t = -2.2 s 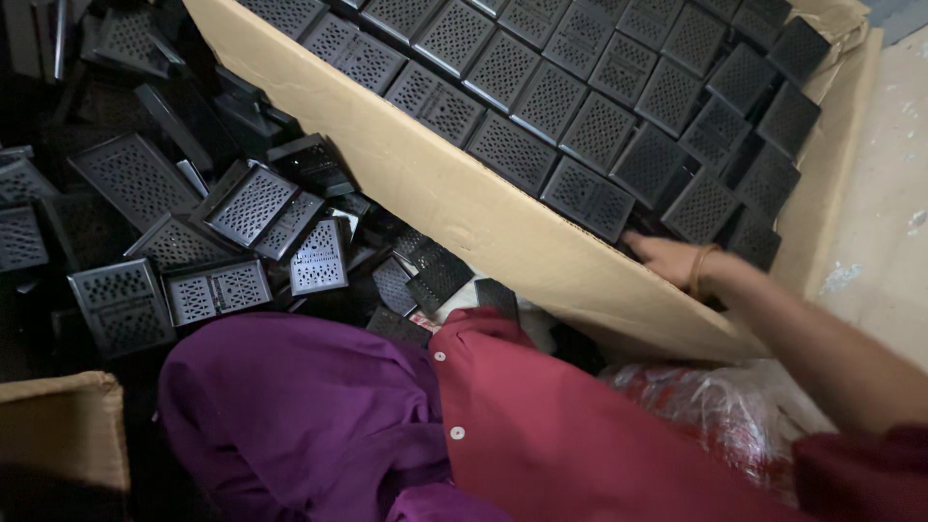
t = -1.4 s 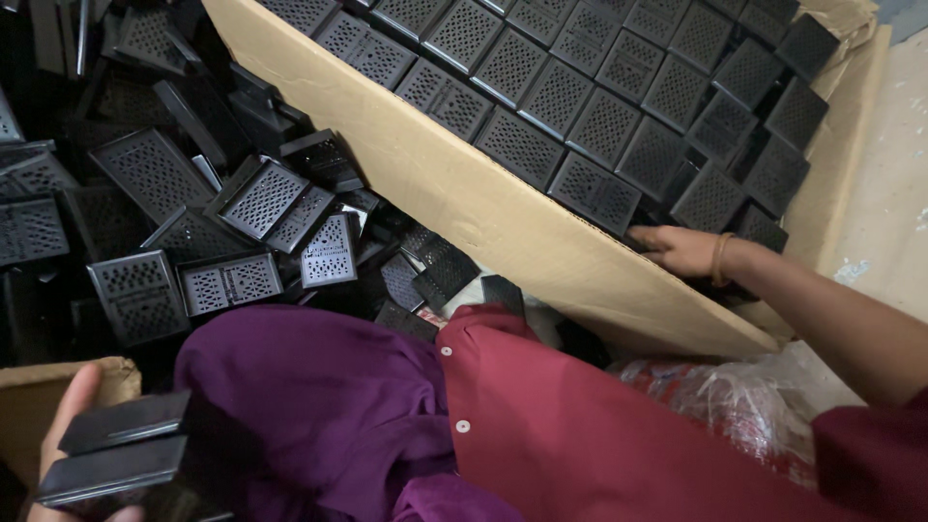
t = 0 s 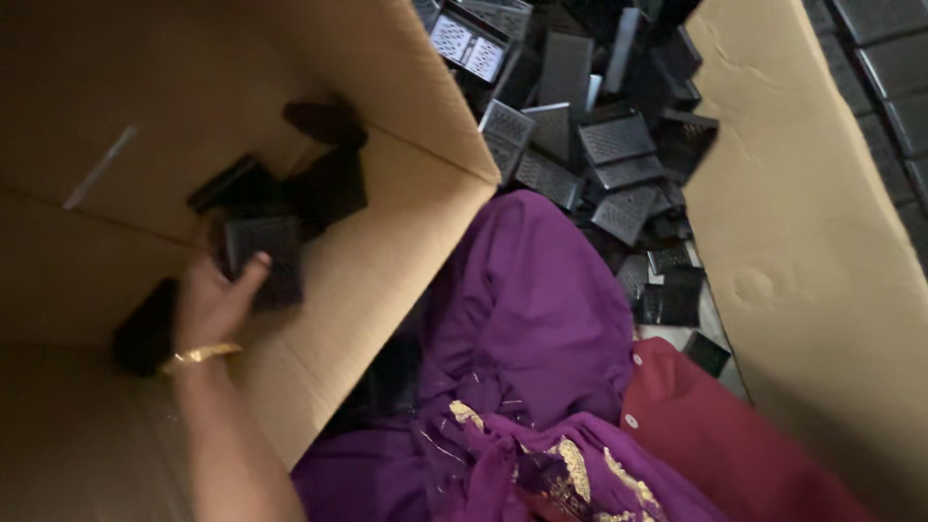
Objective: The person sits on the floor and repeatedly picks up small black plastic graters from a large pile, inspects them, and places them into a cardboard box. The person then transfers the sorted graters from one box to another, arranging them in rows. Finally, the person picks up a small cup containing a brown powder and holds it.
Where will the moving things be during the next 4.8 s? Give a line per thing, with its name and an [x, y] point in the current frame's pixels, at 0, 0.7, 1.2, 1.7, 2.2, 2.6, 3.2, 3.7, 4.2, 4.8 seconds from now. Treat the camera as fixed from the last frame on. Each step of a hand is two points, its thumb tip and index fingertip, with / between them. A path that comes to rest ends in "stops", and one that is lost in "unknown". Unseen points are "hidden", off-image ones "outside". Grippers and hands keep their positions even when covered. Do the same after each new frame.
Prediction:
stack of black plastic graters: [264, 261] [328, 254] [351, 290] [498, 273] outside [907, 457] [888, 443] outside hidden hidden
small stack of black plastic graters: [145, 331] [145, 331] [145, 331] [145, 331] [145, 331] [145, 331] [145, 331] [145, 331] [145, 331] [207, 291]
left hand: [266, 257]/[225, 212] [333, 253]/[302, 219] [404, 308]/[297, 250] [492, 320]/[427, 195] [798, 315]/[862, 299] [778, 313]/[829, 292] [766, 309]/[826, 290] [710, 324]/[826, 300] [232, 402]/[219, 386] [219, 288]/[193, 294]
right hand: [794, 339]/[786, 332] [402, 250]/[388, 182] [394, 317]/[313, 251] [525, 321]/[503, 220] outside outside/[885, 458] [905, 464]/[835, 475] [891, 481]/[906, 490] [489, 320]/[463, 279] [417, 164]/[412, 121]

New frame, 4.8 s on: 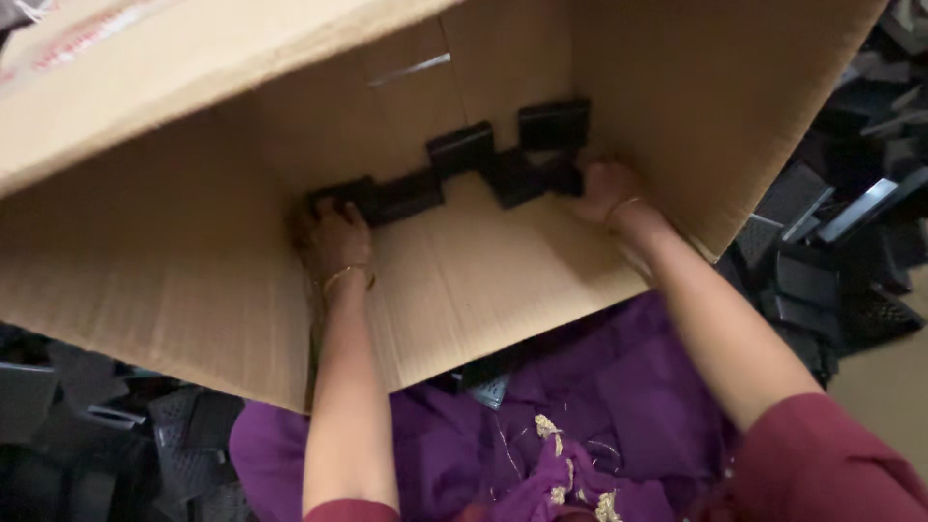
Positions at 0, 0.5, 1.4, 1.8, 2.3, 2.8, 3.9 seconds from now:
bunch of black plastic graters: [554, 128] [543, 131] [466, 150] [583, 176] outside outside hidden
small stack of black plastic graters: [341, 200] [366, 217] [409, 257] [418, 190] [405, 207] [393, 211] hidden
black plastic grater: [512, 177] [512, 177] [512, 177] [512, 177] [512, 177] [512, 177] [516, 195]
left hand: [350, 203]/[327, 196] [388, 204]/[360, 186] [414, 239]/[402, 234] [411, 182]/[390, 172] [411, 180]/[387, 167] [388, 183]/[373, 179] [534, 235]/[530, 193]
right hand: [563, 198]/[578, 161] [554, 157]/[552, 123] [495, 189]/[466, 123] [588, 217]/[603, 154] outside outside [881, 342]/[915, 315]

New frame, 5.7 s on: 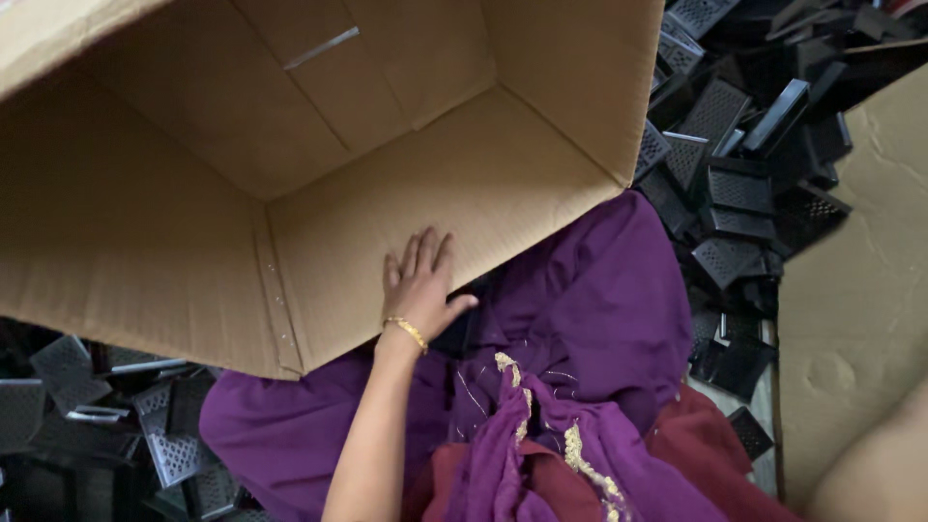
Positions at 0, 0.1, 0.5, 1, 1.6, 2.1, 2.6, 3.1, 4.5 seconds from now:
open brown cardboard box: [334, 152] [336, 151] [341, 147] [306, 91] [328, 76] [224, 141] stops
small paper cup of tea: hidden hidden hidden hidden outside outside outside outside [83, 504]
left hand: [469, 296]/[447, 232] [460, 293]/[448, 232] [405, 306]/[409, 253] [292, 225]/[326, 187] [276, 202]/[256, 135] [228, 379]/[172, 382] outside outside [180, 448]/[145, 415]
right hand: outside outside/[927, 196] [603, 168]/[624, 136] [586, 60]/[593, 55] [553, 75]/[585, 21] [388, 449]/[354, 446] [410, 434]/[385, 434] [419, 430]/[393, 432] [387, 384]/[365, 389]

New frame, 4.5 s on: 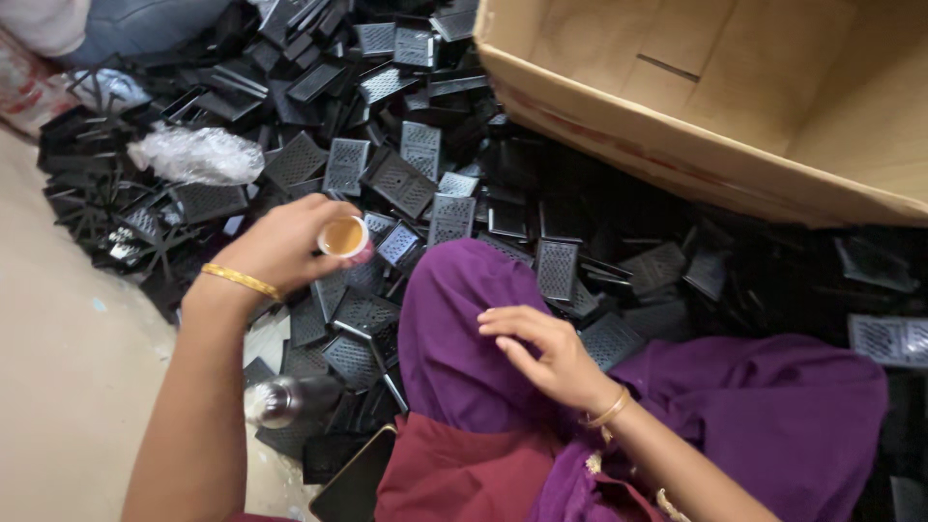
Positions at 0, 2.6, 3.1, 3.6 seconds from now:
open brown cardboard box: [710, 94] [710, 94] [710, 94] [653, 138]
small paper cup of tea: [344, 238] [658, 325] [702, 324] [721, 395]
left hand: [353, 260]/[353, 222] outside [594, 130]/[587, 88] [552, 145]/[576, 87]
right hand: [506, 344]/[489, 333] [699, 339]/[651, 315] [752, 334]/[690, 311] [805, 385]/[689, 352]

